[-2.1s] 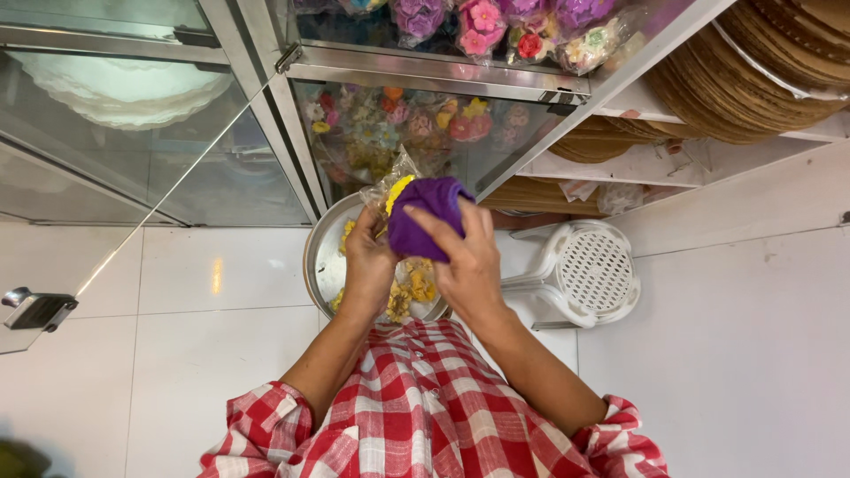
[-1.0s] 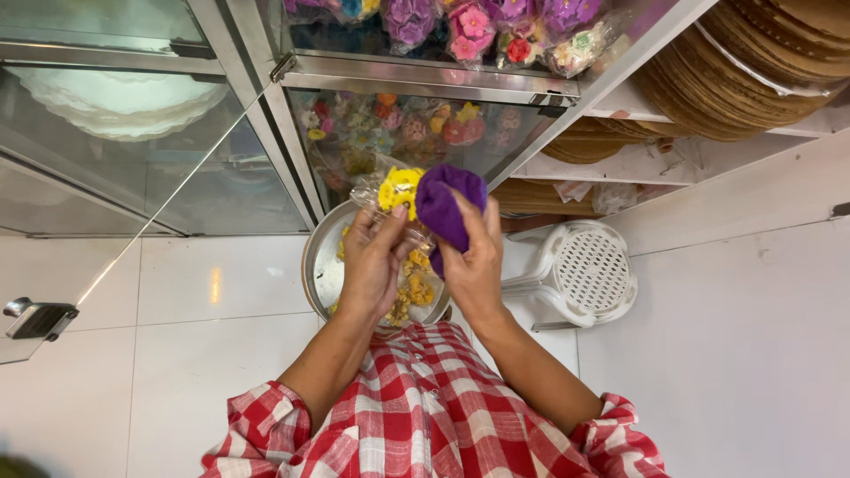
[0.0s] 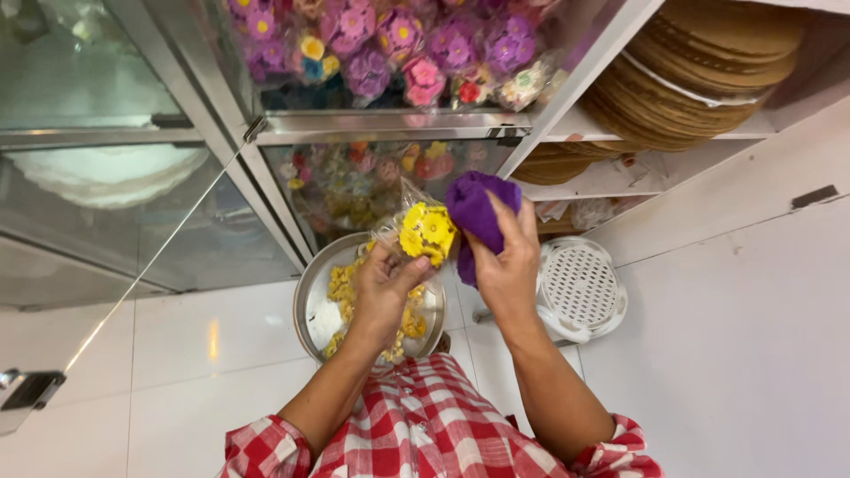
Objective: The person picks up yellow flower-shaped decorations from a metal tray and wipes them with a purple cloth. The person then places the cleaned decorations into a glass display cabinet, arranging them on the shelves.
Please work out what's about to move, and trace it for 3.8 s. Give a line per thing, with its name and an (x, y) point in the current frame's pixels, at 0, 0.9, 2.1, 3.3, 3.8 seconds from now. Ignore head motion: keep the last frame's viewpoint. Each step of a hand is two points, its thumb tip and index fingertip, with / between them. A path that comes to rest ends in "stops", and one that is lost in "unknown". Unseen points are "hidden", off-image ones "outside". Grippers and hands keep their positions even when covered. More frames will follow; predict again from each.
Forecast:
purple cloth: (481, 212) (531, 180) (483, 207) (492, 207) (512, 191)
bagged yellow flower decoration: (425, 231) (471, 213) (426, 196) (433, 206) (461, 230)
left hand: (426, 254)/(415, 236) (460, 242)/(450, 204) (429, 230)/(425, 210) (442, 237)/(436, 209) (449, 254)/(449, 226)
right hand: (468, 227)/(476, 191) (516, 199)/(528, 158) (486, 232)/(467, 199) (488, 232)/(478, 195) (501, 212)/(502, 175)

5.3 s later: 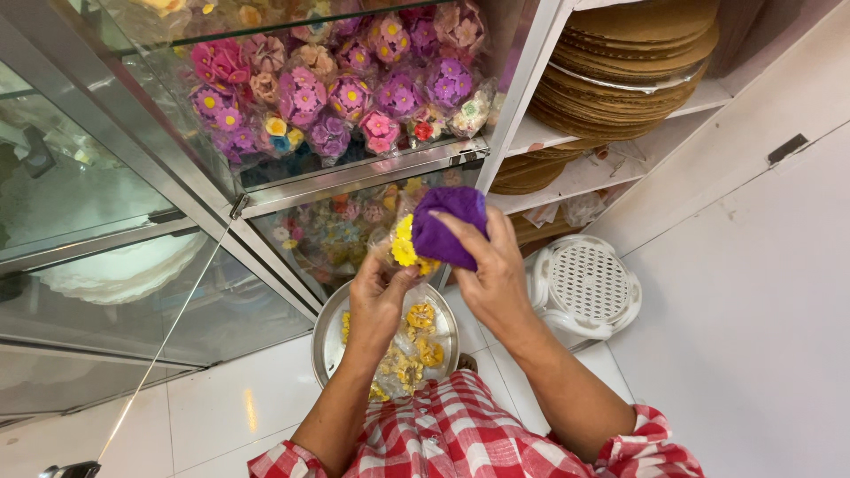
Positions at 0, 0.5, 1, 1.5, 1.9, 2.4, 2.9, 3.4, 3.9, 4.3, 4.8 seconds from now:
purple cloth: (448, 223) (460, 222) (475, 269) (470, 281) (479, 227) (465, 219) (426, 267) (453, 231) (458, 251) (467, 218) (450, 229)
bagged yellow flower decoration: (408, 243) (419, 247) (440, 253) (441, 246) (439, 232) (420, 259) (394, 227) (407, 250) (401, 245) (432, 271) (424, 279)
left hand: (413, 266)/(406, 237) (417, 271)/(408, 239) (423, 270)/(413, 240) (406, 259)/(379, 234) (431, 274)/(411, 224) (412, 268)/(398, 226) (382, 249)/(370, 214) (392, 255)/(386, 222) (383, 254)/(375, 221) (417, 277)/(413, 240) (412, 275)/(405, 242)
right hand: (453, 244)/(433, 213) (461, 243)/(447, 212) (489, 230)/(459, 215) (460, 258)/(460, 219) (436, 262)/(475, 206) (458, 242)/(456, 207) (435, 292)/(411, 266) (456, 254)/(436, 218) (464, 278)/(440, 247) (471, 242)/(451, 209) (465, 255)/(431, 231)

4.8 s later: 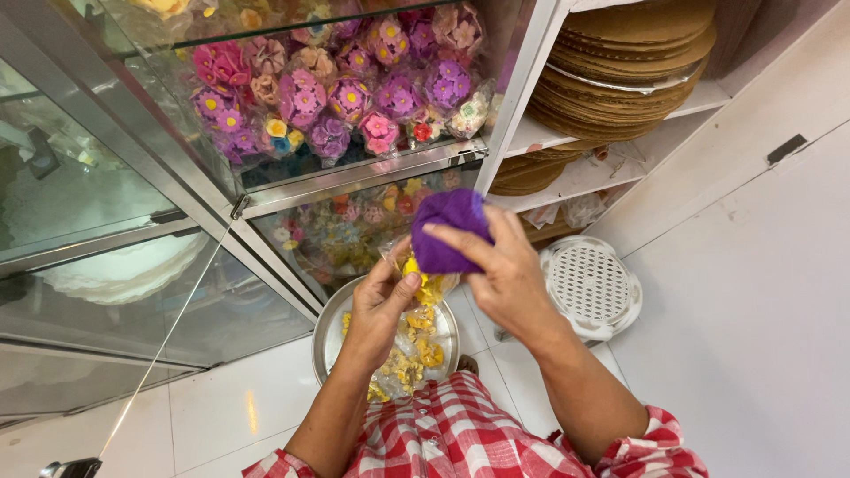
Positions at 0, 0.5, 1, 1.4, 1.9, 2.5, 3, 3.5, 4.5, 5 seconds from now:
purple cloth: (449, 228) (435, 247) (442, 223) (438, 217) (416, 243) (433, 214) (440, 204) (422, 244) (497, 63) outside
bagged yellow flower decoration: (424, 279) (420, 277) (417, 276) (419, 273) (398, 242) (410, 267) (410, 259) (380, 224) outside outside
left hand: (412, 275)/(405, 242) (416, 269)/(413, 234) (409, 275)/(403, 243) (410, 276)/(404, 242) (412, 272)/(409, 239) (405, 270)/(399, 236) (398, 268)/(394, 233) (370, 245)/(355, 213) (462, 40)/outside outside
right hand: (463, 254)/(430, 230) (447, 270)/(409, 251) (462, 250)/(421, 221) (459, 242)/(419, 214) (437, 264)/(388, 248) (450, 237)/(415, 209) (449, 226)/(423, 194) (430, 266)/(403, 234) (483, 47)/outside outside

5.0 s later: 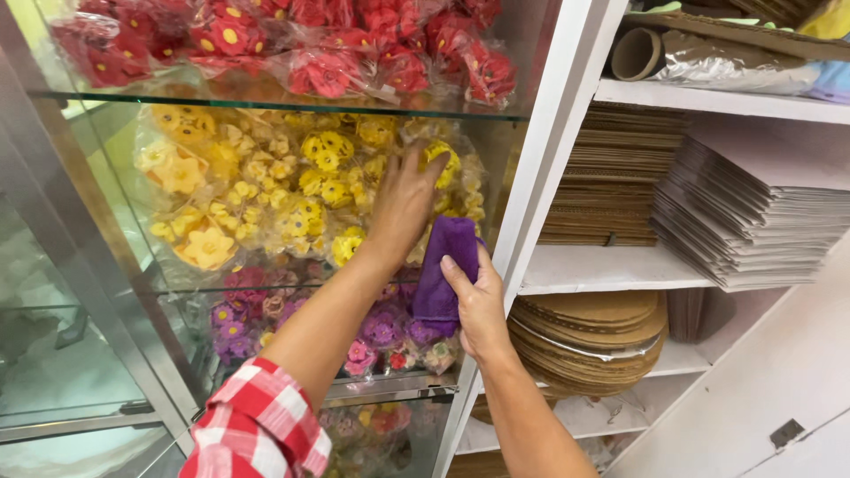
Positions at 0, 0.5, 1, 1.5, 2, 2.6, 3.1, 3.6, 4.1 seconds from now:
purple cloth: (445, 272) (450, 288) (452, 304) (440, 369) outside outside outside outside outside
bagged yellow flower decoration: (440, 162) (428, 139) (443, 166) hidden hidden hidden hidden hidden hidden
left hand: (433, 189)/(445, 157) (447, 176)/(452, 165) (437, 204)/(440, 157) (396, 314)/(397, 302) outside outside outside outside outside
right hand: (439, 258)/(451, 232) (443, 275)/(453, 248) (449, 294)/(458, 265) (435, 357)/(446, 331) outside/(405, 471) outside outside outside outside

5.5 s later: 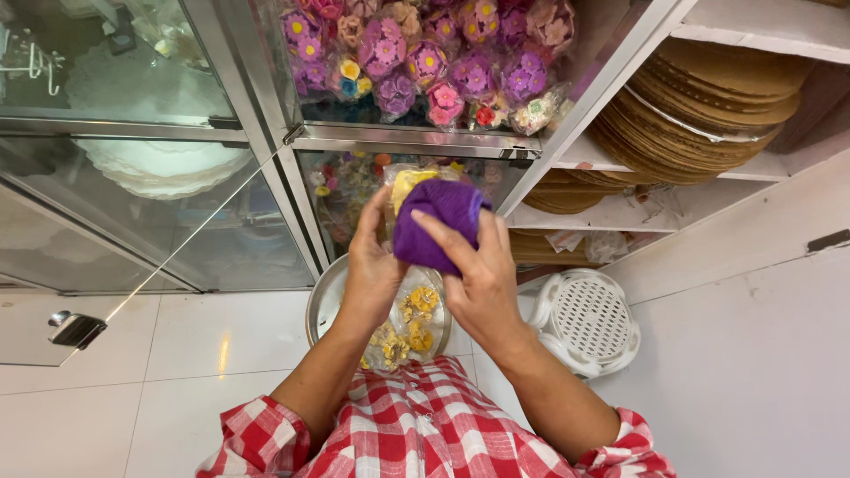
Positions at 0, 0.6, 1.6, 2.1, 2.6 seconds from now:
purple cloth: (437, 223) (467, 194) (449, 196) (445, 205) (479, 191)
bagged yellow flower decoration: (412, 186) (425, 220) (405, 204) (394, 197) (422, 193)
left hand: (432, 241)/(392, 185) (438, 250)/(408, 191) (430, 254)/(401, 181) (416, 239)/(382, 175) (416, 217)/(403, 171)
right hand: (447, 248)/(418, 215) (467, 219)/(446, 181) (465, 220)/(423, 192) (457, 232)/(418, 207) (479, 222)/(458, 181)

